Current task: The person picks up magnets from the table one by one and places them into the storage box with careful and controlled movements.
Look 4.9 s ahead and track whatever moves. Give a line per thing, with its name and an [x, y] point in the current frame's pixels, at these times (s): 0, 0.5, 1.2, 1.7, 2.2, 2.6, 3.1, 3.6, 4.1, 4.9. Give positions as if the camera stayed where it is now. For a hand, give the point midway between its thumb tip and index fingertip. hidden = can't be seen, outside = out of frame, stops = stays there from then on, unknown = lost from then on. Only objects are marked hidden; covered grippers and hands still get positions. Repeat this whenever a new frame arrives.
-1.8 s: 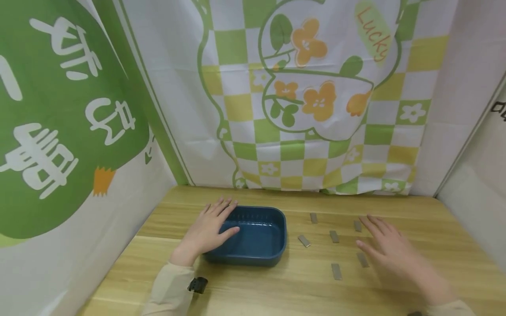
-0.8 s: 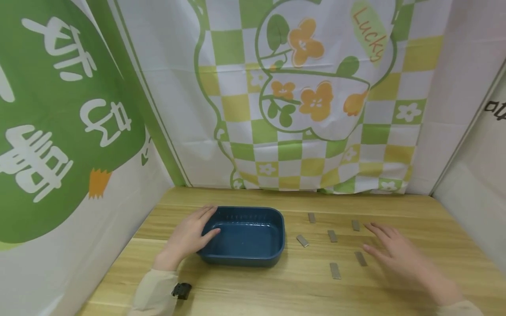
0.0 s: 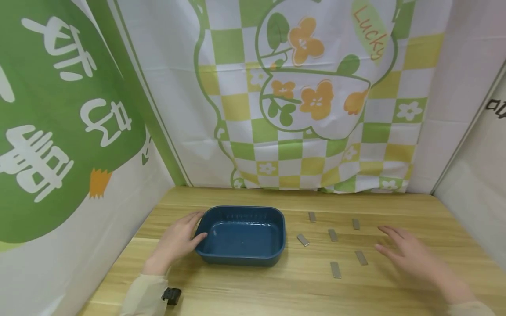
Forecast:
right hand: [367, 233] [365, 235] [364, 237] [360, 239] [357, 241] [355, 245] [353, 250] stops

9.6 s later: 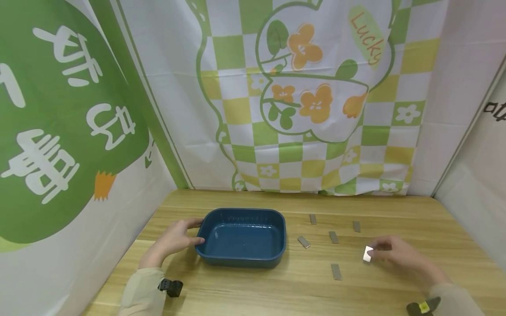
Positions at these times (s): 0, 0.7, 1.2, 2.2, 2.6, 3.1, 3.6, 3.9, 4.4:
small gray rectangular magnet: [368, 254] [366, 248] [358, 243] [341, 233] [334, 231] [325, 229] [314, 226] [309, 224] [300, 221]
right hand: [358, 249] [356, 243] [349, 237] [333, 228] [326, 226] [318, 226] [307, 224] [302, 221] [293, 219]

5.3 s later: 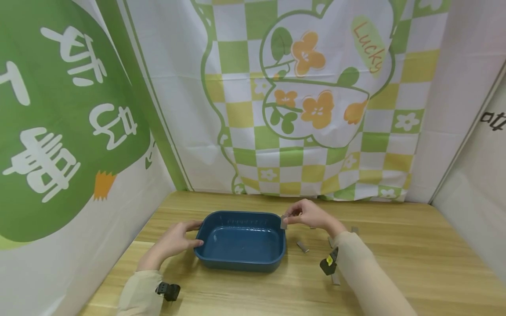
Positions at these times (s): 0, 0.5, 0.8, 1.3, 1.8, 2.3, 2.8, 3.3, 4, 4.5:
small gray rectangular magnet: [284, 222] [277, 221] [273, 220] [267, 220] [263, 219] [256, 219] [254, 221] [251, 218] [248, 220] [247, 223]
right hand: [276, 219] [269, 217] [266, 217] [260, 217] [256, 215] [251, 215] [248, 217] [245, 214] [242, 215] [242, 219]

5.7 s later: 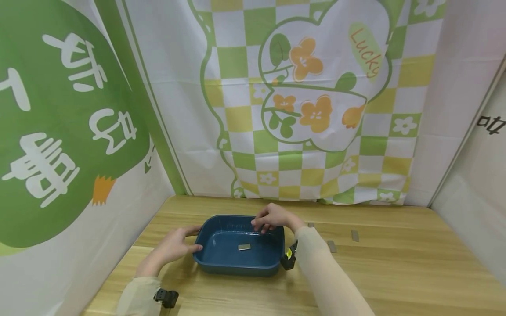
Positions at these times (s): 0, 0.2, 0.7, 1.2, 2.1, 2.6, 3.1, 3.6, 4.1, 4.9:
right hand: [246, 223] [247, 221] [253, 220] [260, 218] [279, 218] [291, 220] [302, 221] [310, 221] [319, 222] [331, 224]

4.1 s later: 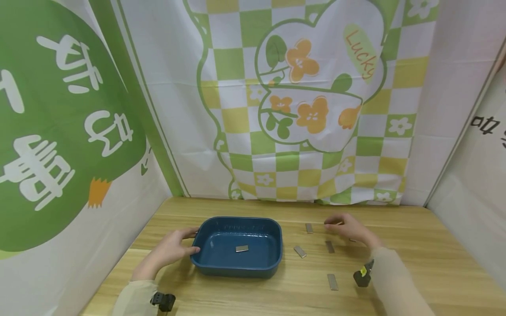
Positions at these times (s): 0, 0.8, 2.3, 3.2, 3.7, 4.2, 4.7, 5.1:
right hand: [316, 223] [328, 224] [342, 229] [341, 232] [340, 234] [342, 234] stops

